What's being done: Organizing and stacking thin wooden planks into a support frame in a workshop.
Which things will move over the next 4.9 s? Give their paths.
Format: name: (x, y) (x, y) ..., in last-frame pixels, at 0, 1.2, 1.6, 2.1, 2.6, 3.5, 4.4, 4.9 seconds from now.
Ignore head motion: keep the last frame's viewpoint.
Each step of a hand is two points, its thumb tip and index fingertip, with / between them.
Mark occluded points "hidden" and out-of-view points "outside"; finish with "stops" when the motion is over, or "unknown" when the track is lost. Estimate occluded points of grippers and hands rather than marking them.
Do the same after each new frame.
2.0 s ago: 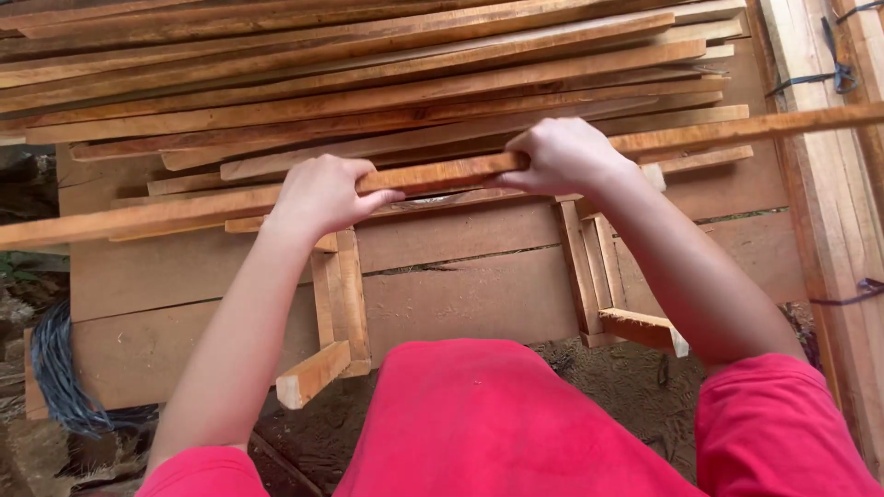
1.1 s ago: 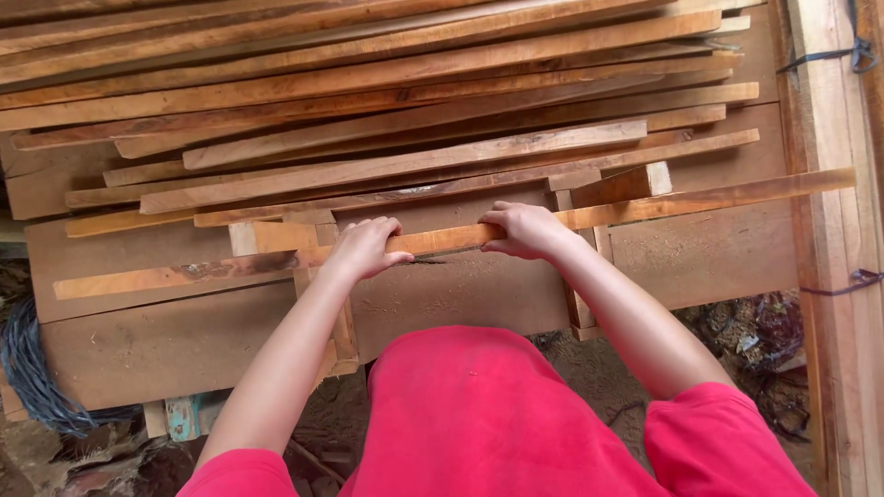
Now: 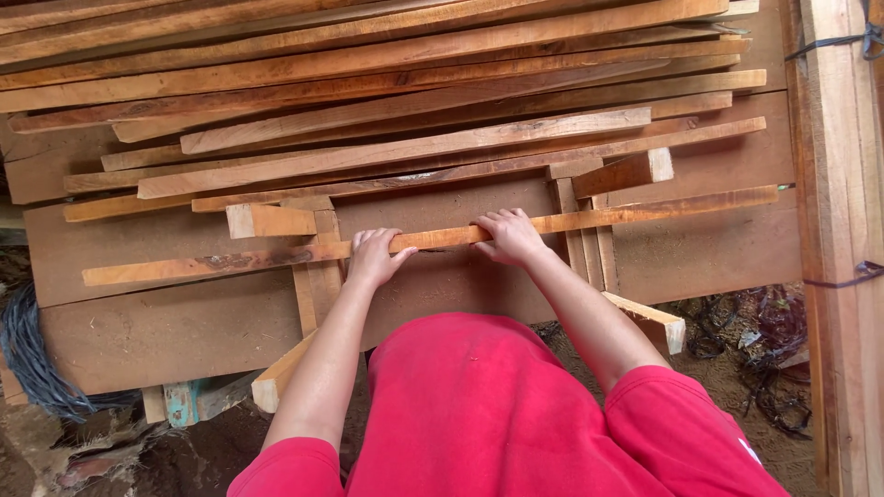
orange wooden plank with a dark knot: (439, 239) (448, 301) stops
left hand: (412, 253)/(399, 235) (410, 318)/(396, 304) (407, 314)/(400, 294) (413, 298)/(394, 303) (407, 317)/(392, 301) (403, 294)/(396, 297) (370, 167)/(348, 136) (379, 100)/(362, 81)
right hand: (477, 246)/(477, 225) (487, 310)/(495, 289) (483, 304)/(487, 280) (479, 294)/(508, 290) (495, 298)/(501, 276) (495, 286)/(501, 284) (476, 153)/(486, 115) (465, 105)/(469, 74)

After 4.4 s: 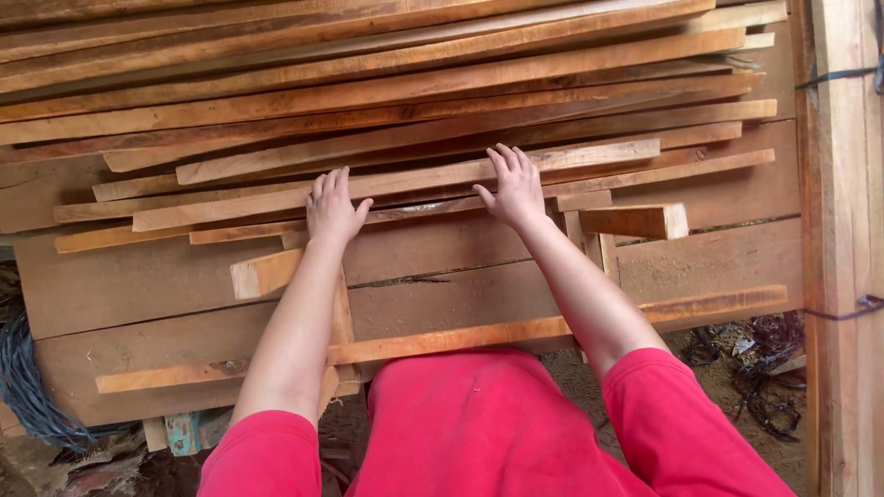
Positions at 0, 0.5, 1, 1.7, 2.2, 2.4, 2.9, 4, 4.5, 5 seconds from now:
light orange wooden plank: (370, 91) (370, 91) (398, 93) (420, 196) (439, 272) (433, 255) (424, 259) (432, 313) (425, 307) (428, 323)
left hand: (368, 203)/(345, 171) (377, 138)/(359, 117) (348, 118)/(331, 92) (358, 231)/(356, 205) (395, 301)/(393, 271) (395, 277)/(395, 249) (400, 273)/(400, 248) (411, 321)/(396, 315) (411, 316)/(396, 296) (411, 349)/(387, 319)
right hand: (478, 189)/(489, 151) (468, 144)/(472, 113) (477, 103)/(477, 61) (481, 207)/(511, 190) (503, 288)/(507, 254) (497, 269)/(498, 239) (484, 262)/(484, 240) (484, 320)/(499, 301) (477, 311)/(492, 287) (487, 347)/(495, 306)

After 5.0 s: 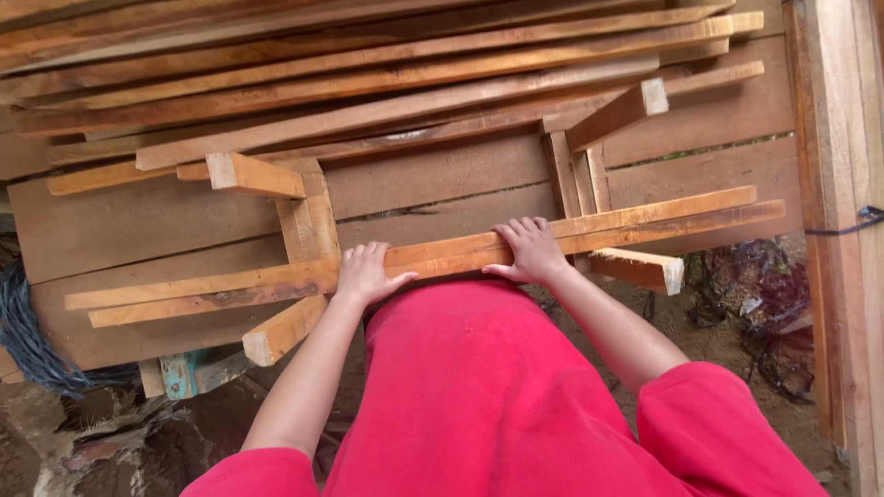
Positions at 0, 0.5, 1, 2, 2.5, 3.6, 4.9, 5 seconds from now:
tapered wooden plank with bark edge: (387, 48) (387, 48) (387, 48) (387, 48) (389, 35) (416, 105) (411, 187) (414, 192)
left hand: (411, 274)/(388, 250) (404, 257)/(383, 261) (404, 258)/(386, 258) (406, 195)/(396, 198) (358, 84)/(337, 59) (332, 152)/(318, 118) (380, 205)/(366, 195) (384, 199)/(369, 199)
right hand: (486, 270)/(494, 230) (471, 245)/(500, 243) (474, 242)/(503, 242) (482, 162)/(492, 149) (459, 57)/(476, 28) (493, 103)/(518, 89) (471, 189)/(484, 180) (466, 184)/(480, 177)

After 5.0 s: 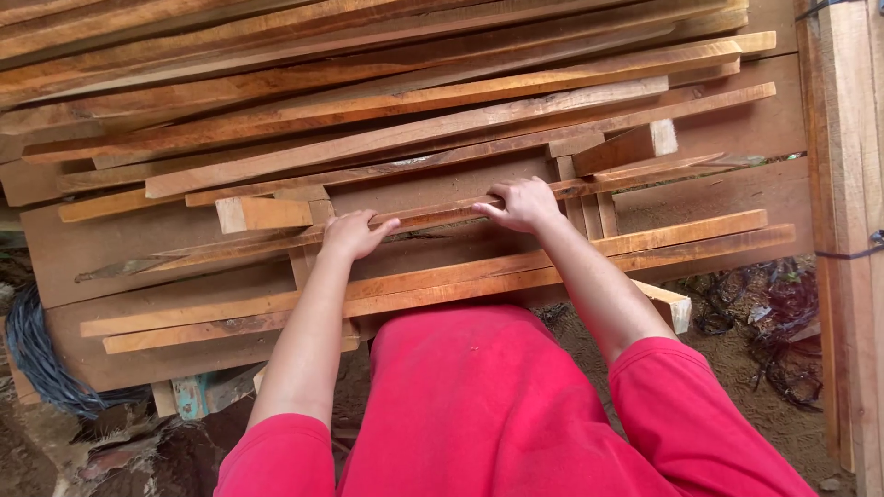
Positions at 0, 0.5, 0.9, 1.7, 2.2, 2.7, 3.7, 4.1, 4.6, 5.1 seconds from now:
tapered wooden plank with bark edge: (425, 217) (428, 235) (427, 253) (431, 252) (427, 256) stops
long brown-orange wooden plank: (345, 19) (345, 19) (345, 19) (345, 19) (345, 19) (345, 19) (345, 19) (345, 19) (345, 19) (377, 3)
left hand: (394, 221)/(377, 217) (397, 242)/(384, 234) (413, 286)/(379, 245) (417, 288)/(387, 243) (414, 312)/(387, 245) (400, 306)/(385, 245) (400, 306)/(391, 240) (422, 299)/(396, 252) (415, 218)/(396, 219) (292, 34)/(274, 5)
right hand: (477, 207)/(491, 197) (486, 223)/(493, 216) (477, 250)/(489, 232) (460, 254)/(469, 231) (457, 266)/(473, 243) (452, 266)/(481, 248) (429, 266)/(459, 252) (446, 267)/(480, 257) (446, 220)/(470, 225) (431, 10)/outside

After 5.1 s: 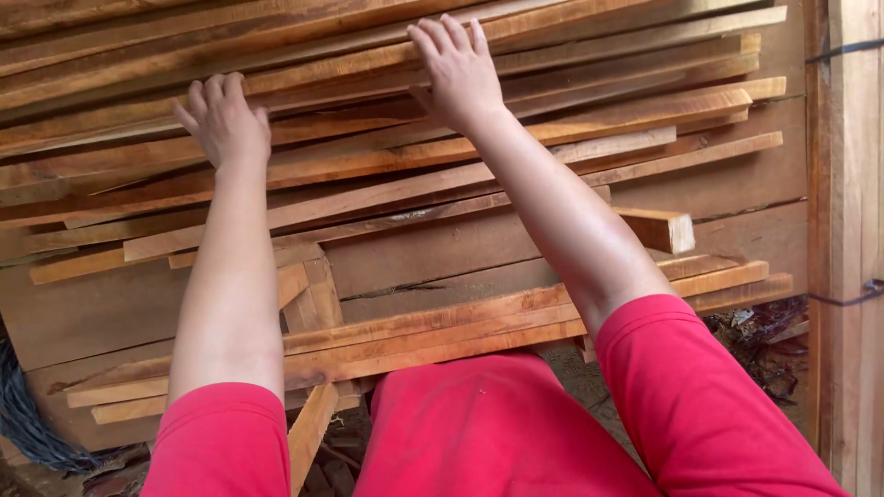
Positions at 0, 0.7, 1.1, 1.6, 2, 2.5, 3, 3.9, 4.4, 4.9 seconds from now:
long brown-orange wooden plank: (352, 64) (391, 184) (440, 346) (433, 288) (433, 281) (435, 300) (437, 310) (440, 339) (440, 353) (441, 355)
left hand: (260, 110)/(238, 81) (352, 221)/(325, 183) (376, 395)/(348, 399) (393, 322)/(384, 299) (394, 301)/(379, 285) (390, 308)/(376, 309) (390, 324)/(372, 320) (392, 364)/(385, 348) (396, 378)/(390, 354) (399, 378)/(394, 355)
right hand: (413, 89)/(414, 22) (433, 200)/(495, 178) (509, 364)/(550, 348) (481, 299)/(486, 270) (467, 290)/(476, 264) (464, 301)/(482, 290) (472, 323)/(487, 301) (480, 353)/(482, 334) (481, 366)/(477, 347) (480, 369)/(476, 346)

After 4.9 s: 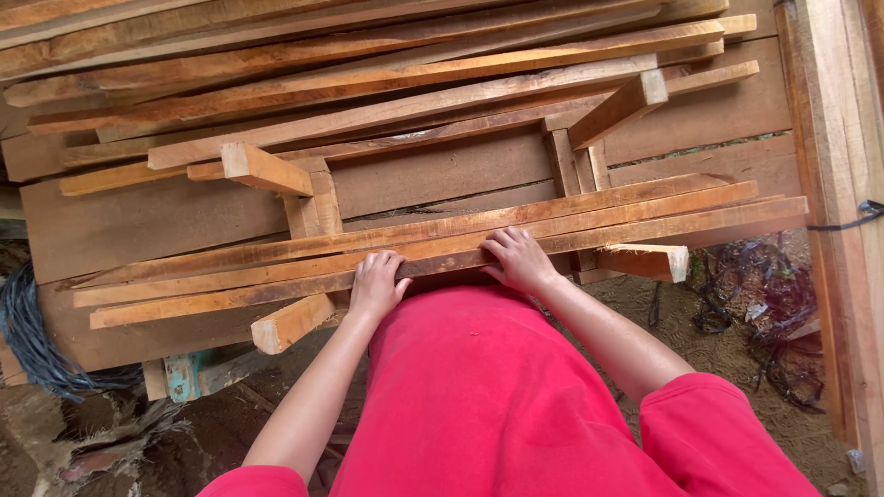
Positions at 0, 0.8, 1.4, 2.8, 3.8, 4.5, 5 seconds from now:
reddish-orange wooden plank: (384, 77) (384, 77) (384, 77) (433, 161) (425, 197) (436, 215) (442, 238)
left hand: (408, 282)/(403, 260) (391, 235)/(383, 236) (369, 113)/(353, 92) (366, 179)/(355, 181) (396, 212)/(386, 191) (404, 231)/(391, 217) (410, 258)/(397, 230)
right hand: (487, 270)/(483, 244) (473, 227)/(485, 220) (464, 94)/(476, 58) (510, 168)/(520, 153) (467, 182)/(481, 178) (476, 213)/(490, 202) (490, 246)/(491, 211)

